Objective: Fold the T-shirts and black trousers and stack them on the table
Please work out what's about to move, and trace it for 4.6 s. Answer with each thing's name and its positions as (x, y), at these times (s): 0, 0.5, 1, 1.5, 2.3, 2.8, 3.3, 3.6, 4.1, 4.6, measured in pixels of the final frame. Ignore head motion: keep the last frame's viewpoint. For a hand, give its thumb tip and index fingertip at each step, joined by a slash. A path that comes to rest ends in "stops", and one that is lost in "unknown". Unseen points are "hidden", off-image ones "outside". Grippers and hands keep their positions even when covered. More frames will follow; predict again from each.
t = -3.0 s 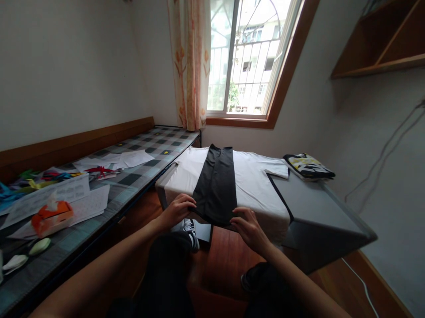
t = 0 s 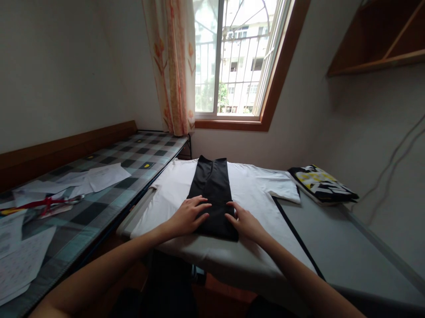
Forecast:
left hand: (206, 213)/(211, 204) (203, 205)/(201, 202) (204, 199)/(201, 198) (221, 232)/(226, 214) (208, 192)/(209, 183) (204, 173)/(200, 169) (216, 167)/(216, 165) (211, 168)/(214, 165) stops
right hand: (227, 214)/(226, 205) (223, 206)/(225, 204) (225, 201)/(227, 202) (225, 201)/(227, 202) (223, 197)/(223, 198) (227, 195)/(228, 196) (227, 197)/(227, 196) (226, 197)/(226, 195) (220, 180)/(219, 177) (214, 181)/(218, 174)

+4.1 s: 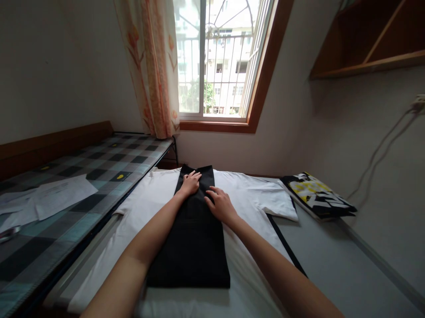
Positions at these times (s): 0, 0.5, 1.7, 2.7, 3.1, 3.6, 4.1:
black trousers: (194, 224) (194, 224) (194, 224) (195, 220) (195, 218) (194, 229) (192, 235)
left hand: (198, 181)/(203, 176) (198, 182)/(202, 175) (207, 169)/(205, 167) (191, 170)/(188, 167) (191, 166)/(189, 164) (181, 182)/(184, 178) (173, 203)/(180, 203)
right hand: (205, 198)/(204, 193) (199, 198)/(204, 187) (200, 204)/(205, 191) (206, 171)/(213, 165) (206, 168)/(208, 166) (212, 184)/(208, 182) (217, 207)/(212, 206)

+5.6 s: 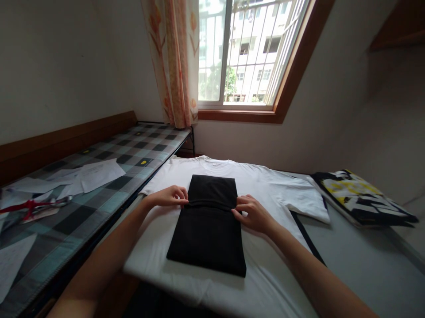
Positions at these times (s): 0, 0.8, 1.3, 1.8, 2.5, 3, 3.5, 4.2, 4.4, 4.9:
left hand: (190, 203)/(183, 208) (192, 202)/(189, 193) (192, 198)/(191, 190) (192, 198)/(193, 188) (190, 200)/(193, 193) (188, 205)/(192, 205) (194, 203)/(195, 202) (172, 265)/(184, 249) (172, 260)/(186, 251) (173, 244)/(179, 246)
right hand: (232, 210)/(238, 218) (233, 207)/(235, 205) (233, 203)/(237, 198) (233, 204)/(234, 201) (236, 201)/(233, 202) (228, 209)/(228, 212) (227, 211)/(227, 212) (239, 281)/(230, 263) (239, 274)/(227, 263) (245, 261)/(236, 263)

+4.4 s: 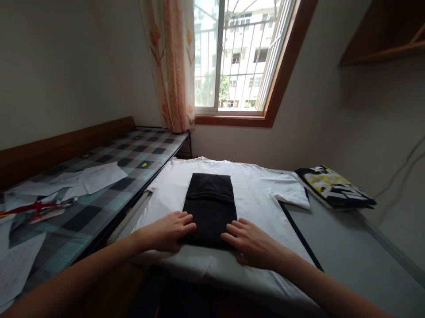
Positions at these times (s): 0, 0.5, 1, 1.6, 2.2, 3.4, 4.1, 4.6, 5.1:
black trousers: (209, 210) (209, 208) (211, 186) (211, 188) (210, 190) (221, 177) stops
left hand: (180, 243)/(191, 235) (181, 227)/(186, 229) (199, 168)/(197, 166) (199, 171)/(198, 170) (200, 175)/(201, 176) (206, 186)/(209, 187) (214, 171)/(219, 168) (217, 175)/(212, 168) (221, 176)/(220, 168)
right hand: (236, 250)/(226, 243) (241, 238)/(234, 240) (232, 174)/(229, 170) (228, 177)/(228, 175) (220, 177)/(219, 180) (240, 191)/(235, 188) (229, 167)/(225, 164) (225, 173)/(231, 170) (226, 174)/(231, 168)

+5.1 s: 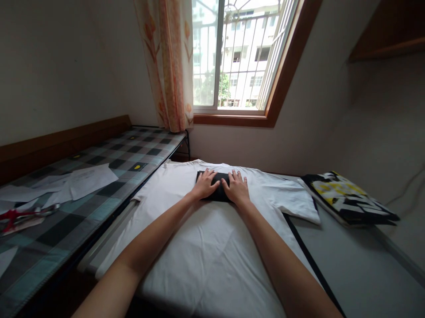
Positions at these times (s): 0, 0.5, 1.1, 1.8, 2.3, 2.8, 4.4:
left hand: (218, 182)/(218, 173) (223, 192)/(221, 178) (203, 177)/(197, 175) (205, 182)/(198, 175) (204, 183)/(198, 175) (203, 184)/(198, 178) (213, 186)/(213, 175)
right hand: (224, 180)/(230, 173) (229, 183)/(231, 177) (237, 180)/(242, 189) (235, 182)/(238, 186) (236, 179)/(234, 181) unknown

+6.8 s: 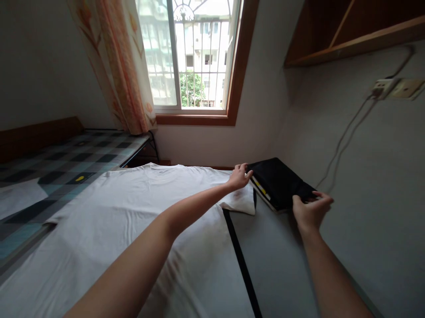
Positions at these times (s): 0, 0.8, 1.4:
left hand: (251, 173)/(248, 165) (157, 198)/(161, 191) (158, 199)/(163, 197)

